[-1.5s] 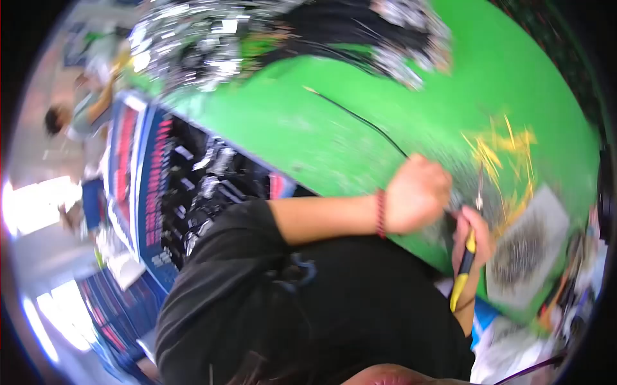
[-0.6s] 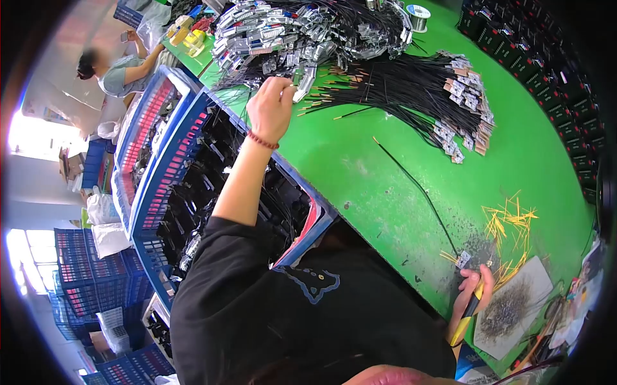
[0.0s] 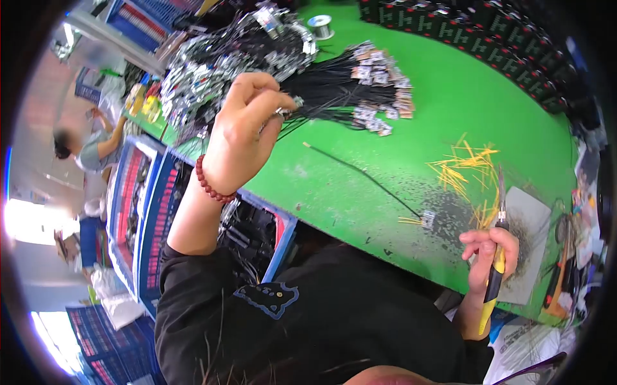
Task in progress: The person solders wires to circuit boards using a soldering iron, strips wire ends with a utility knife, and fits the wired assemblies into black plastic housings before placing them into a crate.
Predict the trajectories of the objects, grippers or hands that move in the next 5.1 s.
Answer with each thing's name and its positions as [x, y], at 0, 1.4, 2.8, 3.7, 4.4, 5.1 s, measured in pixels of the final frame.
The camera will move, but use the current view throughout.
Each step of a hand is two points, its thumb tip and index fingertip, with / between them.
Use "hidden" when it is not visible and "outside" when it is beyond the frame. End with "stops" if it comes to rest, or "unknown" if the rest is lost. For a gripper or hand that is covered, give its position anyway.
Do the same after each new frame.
yellow and black soldering iron: [496, 271] [468, 231] [457, 249] [455, 248] [450, 250] [452, 239]
silver metal assembly with black wires: [287, 106] [346, 108] [339, 154] [343, 158] stops
left hand: [275, 119]/[288, 106] [348, 93]/[349, 82] [418, 222]/[420, 219] [421, 225]/[422, 222] [421, 222]/[420, 220] [421, 227]/[421, 225]
right hand: [488, 246]/[494, 228] [457, 211]/[456, 197] [437, 229]/[452, 217] [437, 229]/[452, 217] [430, 233]/[443, 224] [430, 225]/[442, 208]

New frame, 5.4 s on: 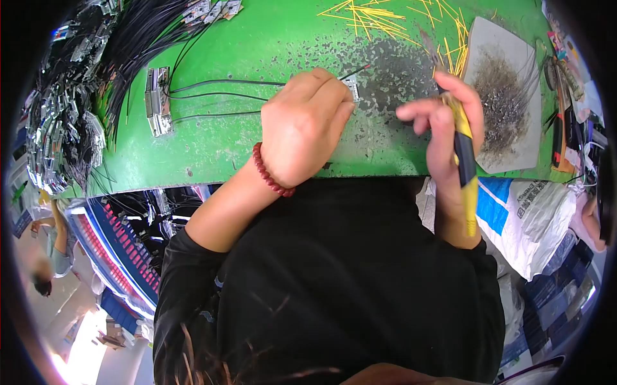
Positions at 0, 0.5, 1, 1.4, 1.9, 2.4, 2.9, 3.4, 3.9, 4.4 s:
yellow and black soldering iron: [461, 137] [531, 197] [532, 188] [524, 177] [460, 153] [445, 147] [446, 145] [447, 148] [442, 145] [451, 130]
silver metal assembly with black wires: [158, 101] [195, 84] [218, 77] [178, 93] [167, 98] stops
left hand: [346, 104]/[344, 102] [350, 90]/[353, 89] [351, 95]/[352, 93] [348, 95]/[346, 93] stops
right hand: [436, 106]/[434, 77] [527, 172]/[533, 165] [525, 162]/[530, 160] [515, 159]/[517, 149] [431, 139]/[438, 125] [415, 136]/[427, 121] [420, 139]/[431, 122] [419, 136]/[430, 121] [412, 136]/[423, 120] [426, 109]/[434, 80]

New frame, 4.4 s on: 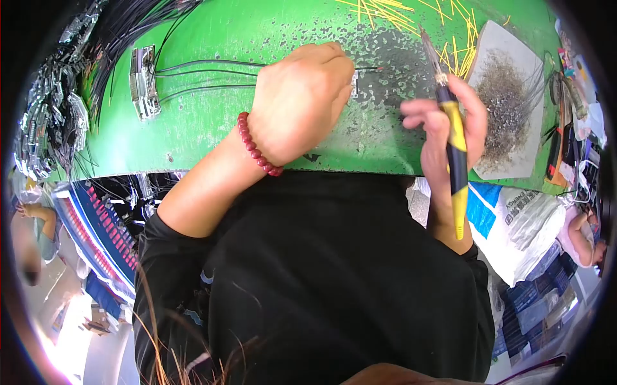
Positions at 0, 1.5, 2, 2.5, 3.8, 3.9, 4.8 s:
yellow and black soldering iron: [454, 135] [434, 114] [434, 112] [454, 137] [448, 137] [446, 137] [459, 142]
silver metal assembly with black wires: [145, 83] [135, 82] [136, 81] [140, 75] [142, 77] [142, 77] [130, 79]
small circuit board with black and yellow leads: [354, 85] [351, 65] [352, 70] [352, 74] [354, 80] [355, 80] hidden
left hand: [344, 82]/[341, 79] [350, 93]/[351, 90] [347, 75]/[341, 72] [343, 70]/[337, 70] [343, 63]/[335, 65] [343, 63]/[335, 65] [344, 79]/[334, 81]
right hand: [429, 108]/[441, 79] [388, 82]/[409, 55] [395, 79]/[411, 51] [433, 114]/[431, 89] [421, 119]/[432, 106] [420, 121]/[431, 106] [436, 124]/[450, 103]

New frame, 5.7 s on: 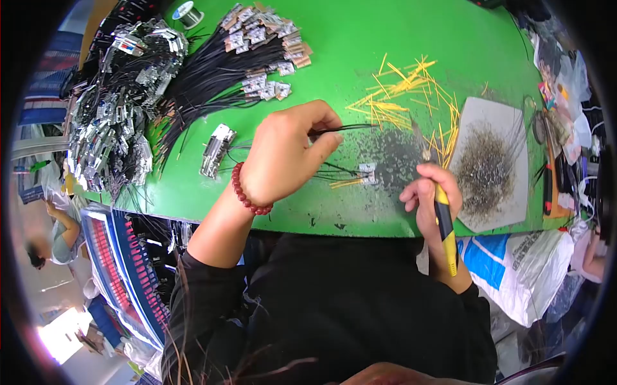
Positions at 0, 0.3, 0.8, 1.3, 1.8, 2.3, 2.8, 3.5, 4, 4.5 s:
yellow and black soldering iron: [442, 207] [441, 180] [411, 194] [411, 186] [424, 176] [420, 176] [446, 201] [547, 199] [541, 235] [422, 225]
silver metal assembly with black wires: [217, 150] [219, 154] [217, 155] [218, 154] [227, 152] [232, 152] [243, 150] [260, 155] [229, 151] [208, 159]
red and black utility knife: [548, 191] [548, 191] [548, 191] [548, 191] [548, 191] [548, 191] [548, 191] [549, 179] [542, 196] [385, 186]
left hand: [334, 137]/[330, 126] [357, 157]/[356, 149] [354, 172]/[353, 155] [361, 173]/[352, 158] [366, 158]/[363, 153] [369, 161]/[364, 158] [364, 161]/[360, 162] [357, 147]/[353, 150] [351, 145]/[346, 148] [330, 151]/[328, 149]
right hand: [423, 182]/[421, 165] [402, 161]/[424, 136] [378, 166]/[392, 149] [378, 166]/[391, 146] [390, 159]/[405, 133] [386, 161]/[401, 135] [425, 176]/[428, 157] [548, 187]/[558, 181] [541, 203]/[552, 194] [397, 209]/[405, 177]

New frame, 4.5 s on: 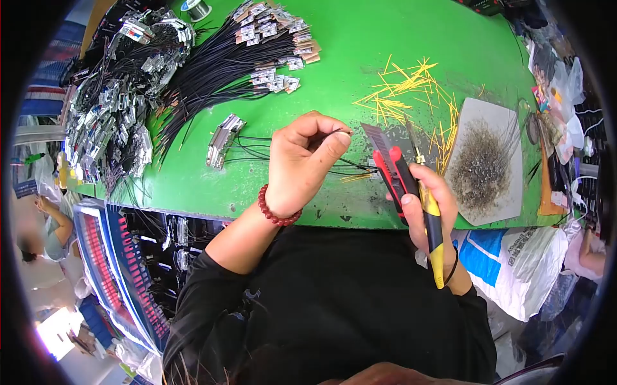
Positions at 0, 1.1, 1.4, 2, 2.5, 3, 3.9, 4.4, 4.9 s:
yellow and black soldering iron: [430, 212] [421, 215] [422, 215] [419, 218] [417, 213] stops
red and black utility knife: [392, 177] [383, 180] [383, 180] [380, 182] [378, 179] stops
right hand: [406, 197]/[412, 167] [395, 201]/[403, 174] [395, 201]/[401, 176] [394, 201]/[401, 175] [392, 199]/[396, 172] [390, 199]/[396, 171] [392, 202]/[399, 172] [389, 199]/[394, 173] [391, 201]/[391, 173]

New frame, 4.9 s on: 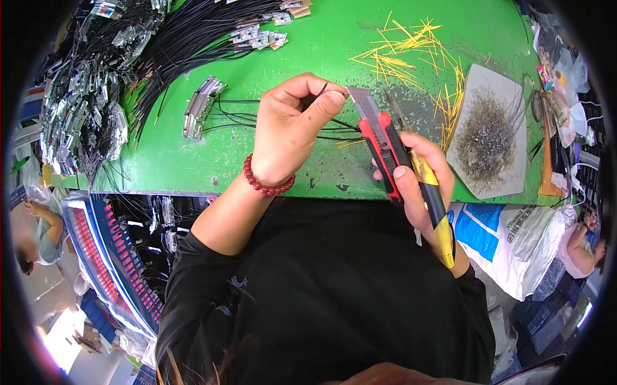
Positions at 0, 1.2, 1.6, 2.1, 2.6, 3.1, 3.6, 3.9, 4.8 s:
left hand: [342, 95]/[343, 97] [331, 88]/[336, 90] [333, 92]/[339, 94] [337, 94]/[340, 94] stops

